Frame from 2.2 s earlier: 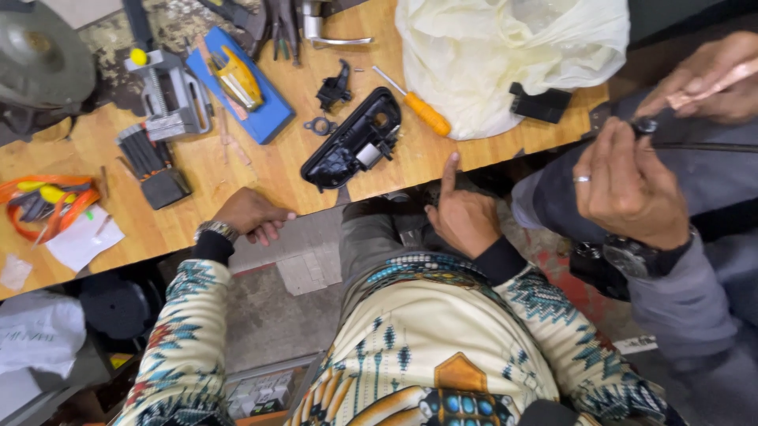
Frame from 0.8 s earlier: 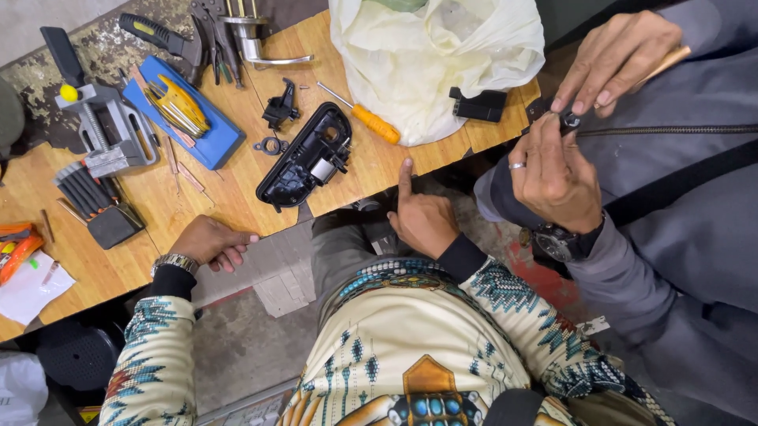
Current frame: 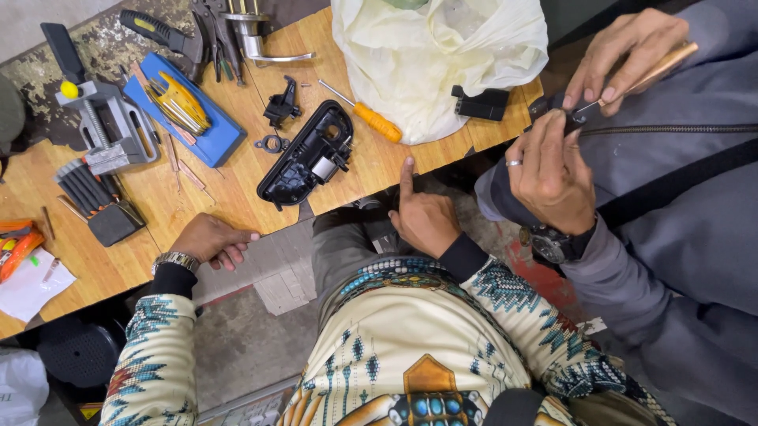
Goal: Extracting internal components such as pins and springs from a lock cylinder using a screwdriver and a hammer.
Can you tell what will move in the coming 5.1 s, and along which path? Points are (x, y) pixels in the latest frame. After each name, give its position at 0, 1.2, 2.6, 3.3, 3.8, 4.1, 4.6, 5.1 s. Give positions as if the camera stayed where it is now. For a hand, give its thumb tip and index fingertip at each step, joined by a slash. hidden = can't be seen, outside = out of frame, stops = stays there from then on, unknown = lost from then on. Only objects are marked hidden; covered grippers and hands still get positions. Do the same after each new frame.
right hand: (391, 216)/(410, 161) (393, 214)/(413, 159) (408, 168)/(421, 182) (400, 155)/(415, 161) (400, 155)/(417, 153) (397, 150)/(417, 153) (396, 151)/(413, 159) (396, 149)/(415, 162)

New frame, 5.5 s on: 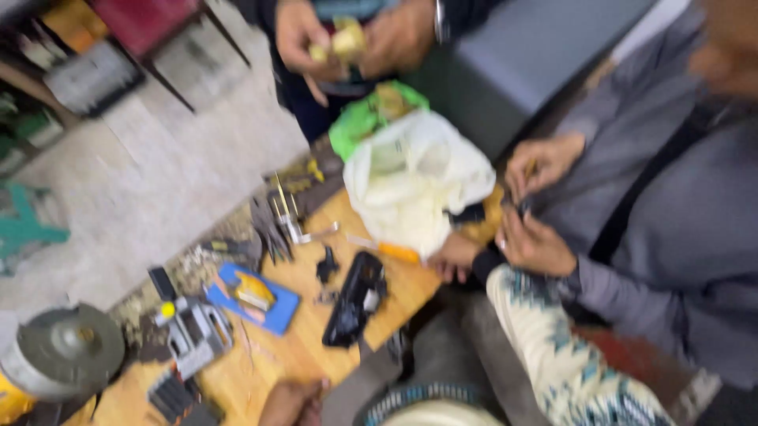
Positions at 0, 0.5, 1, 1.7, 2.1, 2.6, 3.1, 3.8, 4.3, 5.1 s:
left hand: (327, 378)/(316, 402) (331, 368)/(319, 392) (331, 374)/(320, 403) (332, 373)/(322, 403) (331, 373)/(322, 402) (331, 374)/(322, 403) (331, 373)/(321, 402) (333, 376)/(323, 400) (336, 372)/(323, 370) (322, 394)/(309, 407)
right hand: (424, 262)/(431, 267) (418, 260)/(438, 265) (420, 265)/(438, 270) (420, 264)/(439, 269) (419, 264)/(438, 268) (420, 264)/(438, 269) (418, 261)/(438, 265) (426, 293)/(431, 265) (405, 273)/(407, 256) (545, 374)/(547, 365)

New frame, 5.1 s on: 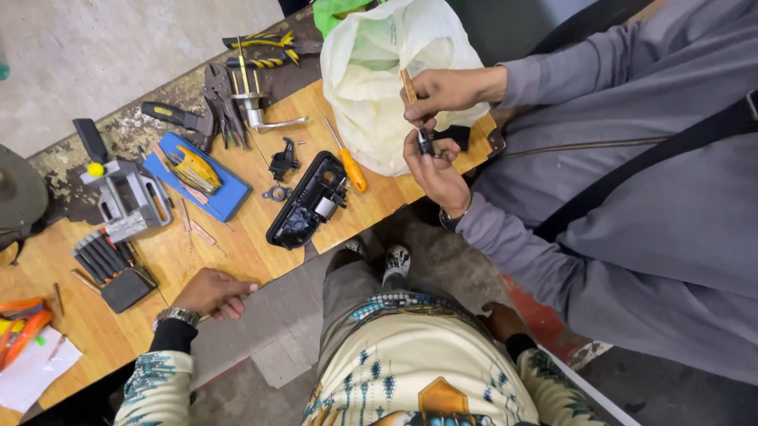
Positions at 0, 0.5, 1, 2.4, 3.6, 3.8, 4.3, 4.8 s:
right hand: (479, 312)/(483, 305) (463, 299)/(468, 294) (471, 303)/(475, 298) (469, 304)/(472, 299) stops

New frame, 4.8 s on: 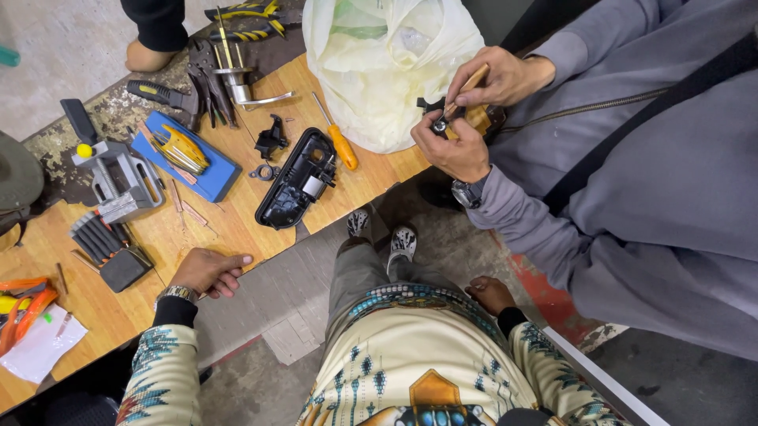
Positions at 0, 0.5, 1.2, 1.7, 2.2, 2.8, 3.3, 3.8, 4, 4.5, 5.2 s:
right hand: (467, 285)/(471, 282) (466, 286)/(470, 282) (466, 286)/(469, 283) (465, 286)/(469, 283) (465, 287)/(467, 287) (468, 209)/(463, 206) (450, 143)/(448, 161) (469, 284)/(469, 285) stops

